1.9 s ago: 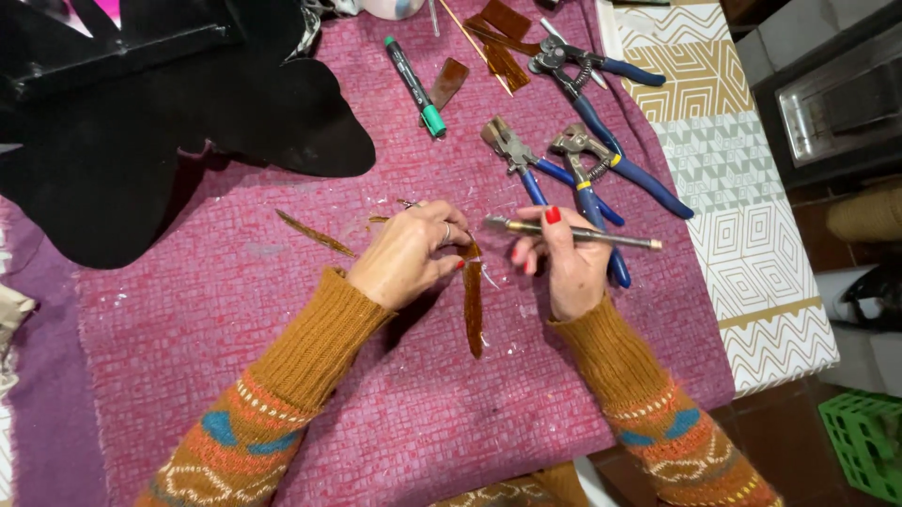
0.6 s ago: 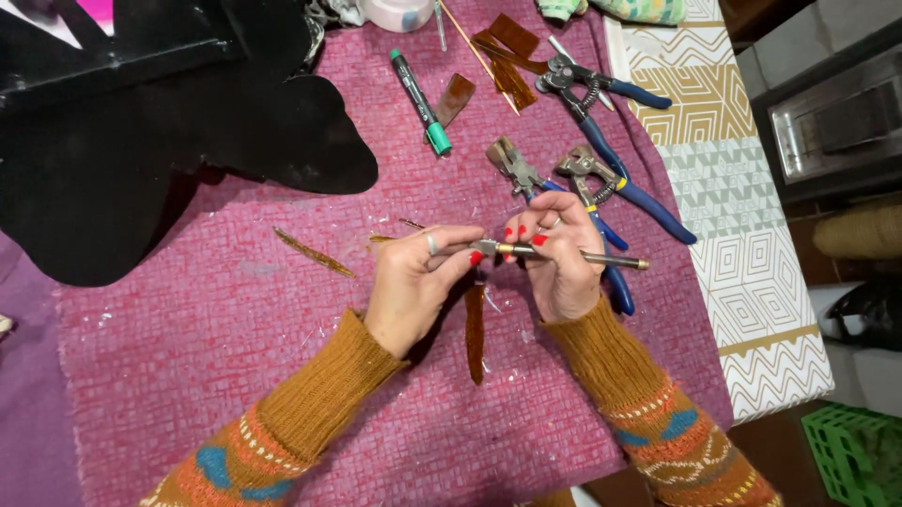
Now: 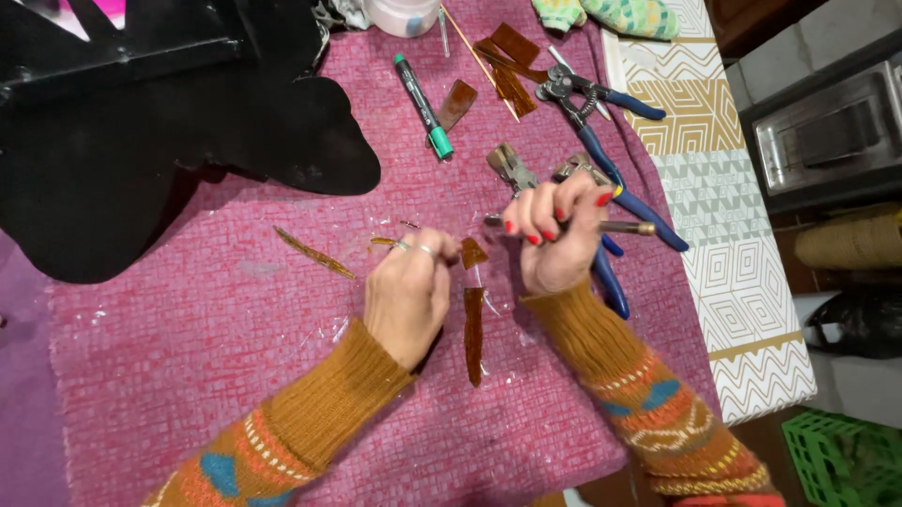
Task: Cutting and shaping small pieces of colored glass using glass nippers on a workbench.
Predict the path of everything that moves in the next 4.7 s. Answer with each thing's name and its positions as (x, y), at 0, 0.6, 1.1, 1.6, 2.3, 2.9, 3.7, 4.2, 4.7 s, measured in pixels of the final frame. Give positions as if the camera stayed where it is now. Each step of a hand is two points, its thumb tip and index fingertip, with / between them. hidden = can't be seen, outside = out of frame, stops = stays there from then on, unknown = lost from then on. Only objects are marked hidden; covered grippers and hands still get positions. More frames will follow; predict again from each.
pen-style glass cutter with brass end: (569, 224) (556, 248) (555, 243) (548, 249) (552, 247) (561, 247) (547, 249) stops
left hand: (440, 257)/(443, 246) (468, 309)/(476, 278) (467, 311)/(476, 279) (472, 314)/(475, 294) (474, 309)/(472, 295) stops
right hand: (618, 191)/(561, 220) (582, 210)/(546, 239) (578, 211)/(549, 234) (554, 214)/(542, 255) (561, 212)/(544, 251) (575, 211)/(553, 252) (559, 210)/(538, 251) (543, 210)/(531, 253) (530, 214)/(528, 255)

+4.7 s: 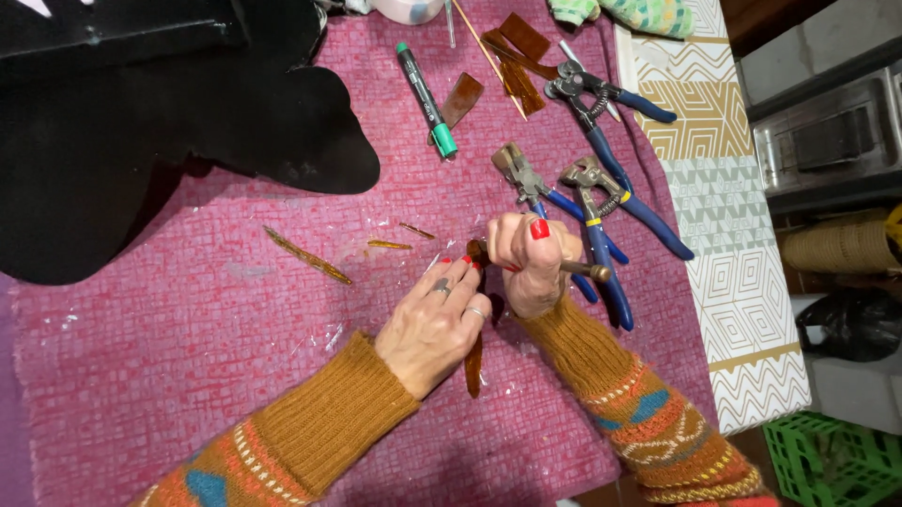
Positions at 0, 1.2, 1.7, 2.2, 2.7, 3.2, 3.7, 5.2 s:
pen-style glass cutter with brass end: (548, 262) (544, 266) (547, 273) (544, 279) (546, 285) (558, 278) (558, 271) (552, 267)
left hand: (475, 314)/(472, 305) (475, 317)/(469, 307) (474, 318)/(469, 306) (476, 322)/(471, 306) (475, 320)/(472, 304) (477, 319)/(470, 307) (476, 319)/(471, 307) (487, 336)/(478, 313)
right hand: (539, 228)/(533, 267) (530, 236)/(536, 273) (536, 239)/(536, 277) (533, 242)/(532, 280) (530, 251)/(534, 286) (546, 243)/(550, 285) (545, 250)/(552, 284) (544, 231)/(537, 271)

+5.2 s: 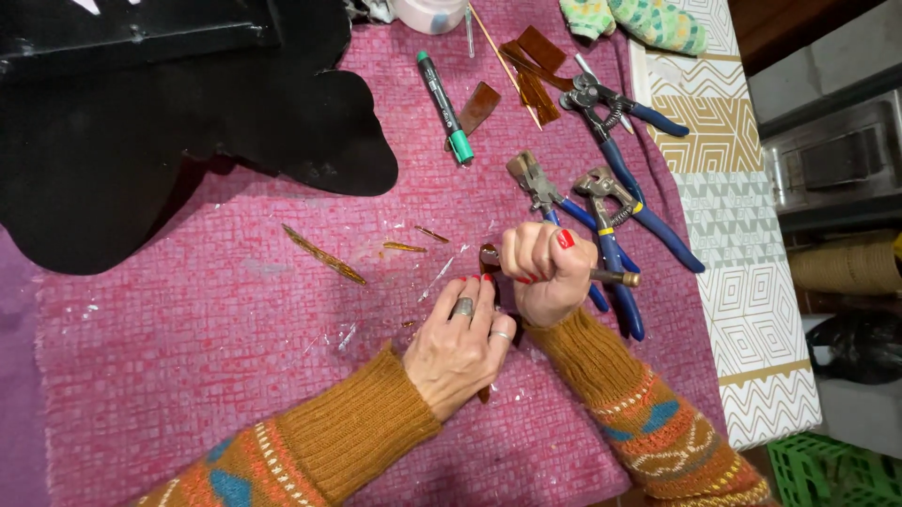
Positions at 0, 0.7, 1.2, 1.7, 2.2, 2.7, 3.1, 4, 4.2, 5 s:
pen-style glass cutter with brass end: (567, 270) (564, 271) (561, 271) (559, 274) (560, 274) (556, 274) (554, 276) (553, 281) (556, 274) (557, 291)
right hand: (560, 235)/(552, 274) (558, 238)/(547, 276) (555, 241)/(546, 278) (550, 243)/(542, 281) (553, 247)/(548, 282) (546, 244)/(543, 281) (537, 245)/(539, 279) (535, 253)/(538, 287) (538, 248)/(542, 283) (546, 257)/(540, 295)

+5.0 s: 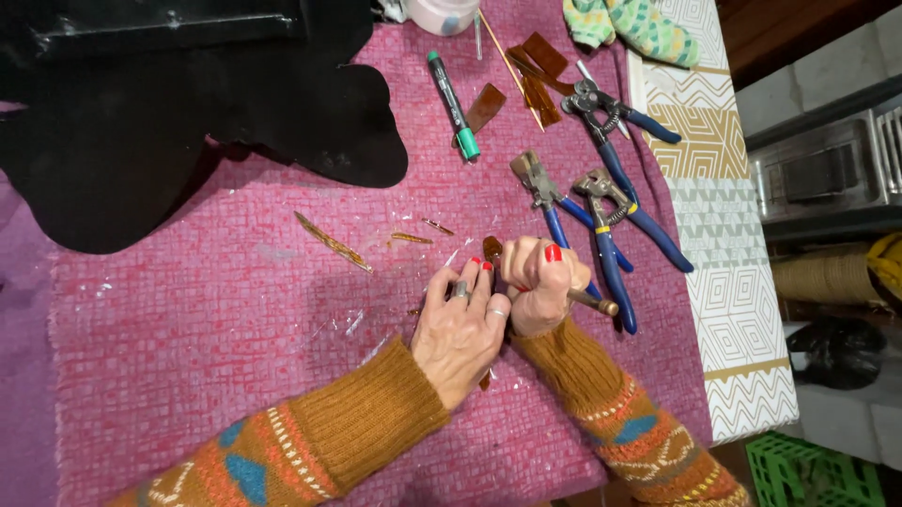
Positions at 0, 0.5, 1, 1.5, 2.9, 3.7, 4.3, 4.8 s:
pen-style glass cutter with brass end: (558, 286) (565, 296) (555, 206) (503, 214) stops
small amber glass piece: (492, 249) (497, 251) (503, 245) (484, 233) (418, 238) (388, 231) (400, 240) (404, 243)
blue-handled flat-jaw pliers: (547, 199) (547, 199) (547, 199) (563, 206) (581, 210) (505, 275) (484, 274) (482, 277)
left hand: (496, 313)/(490, 301) (487, 318)/(494, 295) (500, 251)/(488, 232) (480, 243)/(486, 227) (402, 235)/(414, 218) (365, 218)/(375, 214) (377, 229)/(385, 228) (383, 236)/(391, 236)
right hand: (550, 251)/(543, 288) (561, 256)/(551, 286) (557, 227)/(572, 176) (556, 237)/(567, 212) (606, 252)/(629, 257) (529, 329)/(516, 320) (512, 338)/(505, 325) (505, 337)/(492, 317)

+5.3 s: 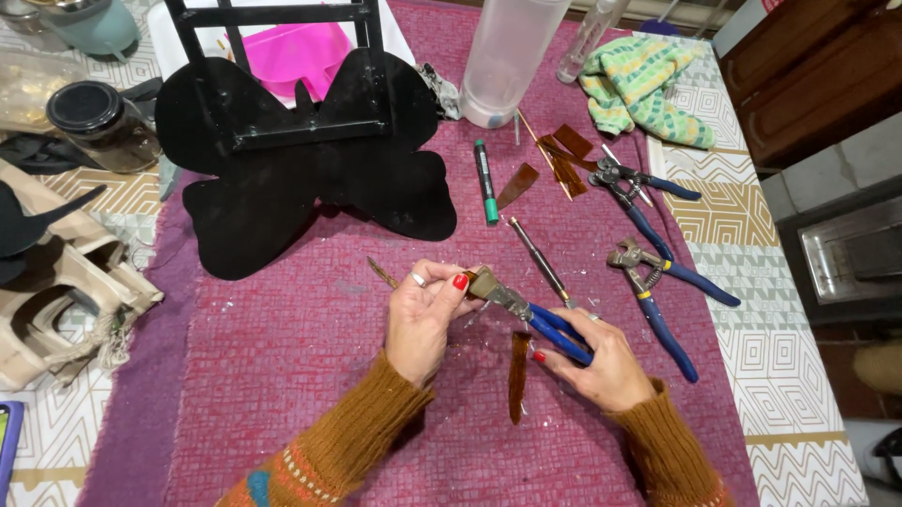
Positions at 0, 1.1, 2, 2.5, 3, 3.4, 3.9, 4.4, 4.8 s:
small amber glass piece: (469, 280) (467, 281) (472, 285) (462, 282) (457, 283) (449, 273) (456, 272) (465, 281) (468, 281)
left hand: (457, 280)/(461, 279) (455, 280)/(457, 280) (462, 285)/(464, 283) (450, 276)/(453, 277) (443, 274)/(447, 273) (431, 264)/(436, 262) (437, 267)/(437, 255) (451, 277)/(456, 271) (457, 282)/(461, 273)
right hand: (539, 358)/(544, 316) (540, 362)/(548, 322) (539, 365)/(551, 331) (565, 356)/(541, 308) (553, 358)/(541, 337) (563, 351)/(550, 321) (555, 358)/(543, 335) (549, 362)/(535, 339) (550, 359)/(543, 339)

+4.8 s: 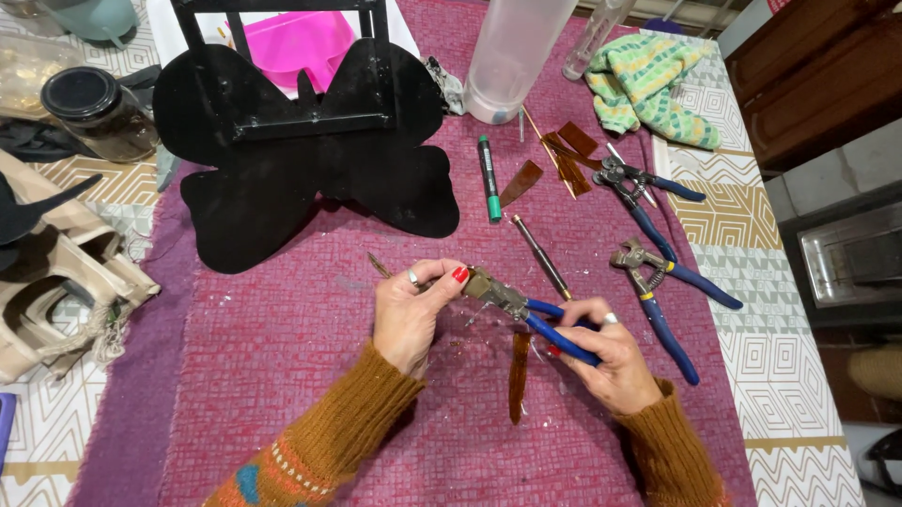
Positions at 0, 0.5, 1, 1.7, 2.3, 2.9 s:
small amber glass piece: (471, 276) (475, 279) (450, 264) (470, 270) (487, 279) (529, 308)
blue-handled flat-jaw pliers: (528, 311) (535, 313) (517, 312) (603, 257) (598, 258) (595, 255)
left hand: (460, 277)/(464, 268) (468, 281)/(470, 277) (432, 257)/(436, 254) (426, 257)/(445, 248) (482, 302)/(483, 267) (516, 322)/(527, 295)
right hand: (552, 356)/(545, 336) (554, 350)/(564, 314) (561, 344)/(554, 301) (603, 306)/(618, 280) (600, 308)/(615, 284) (573, 307)/(575, 283)

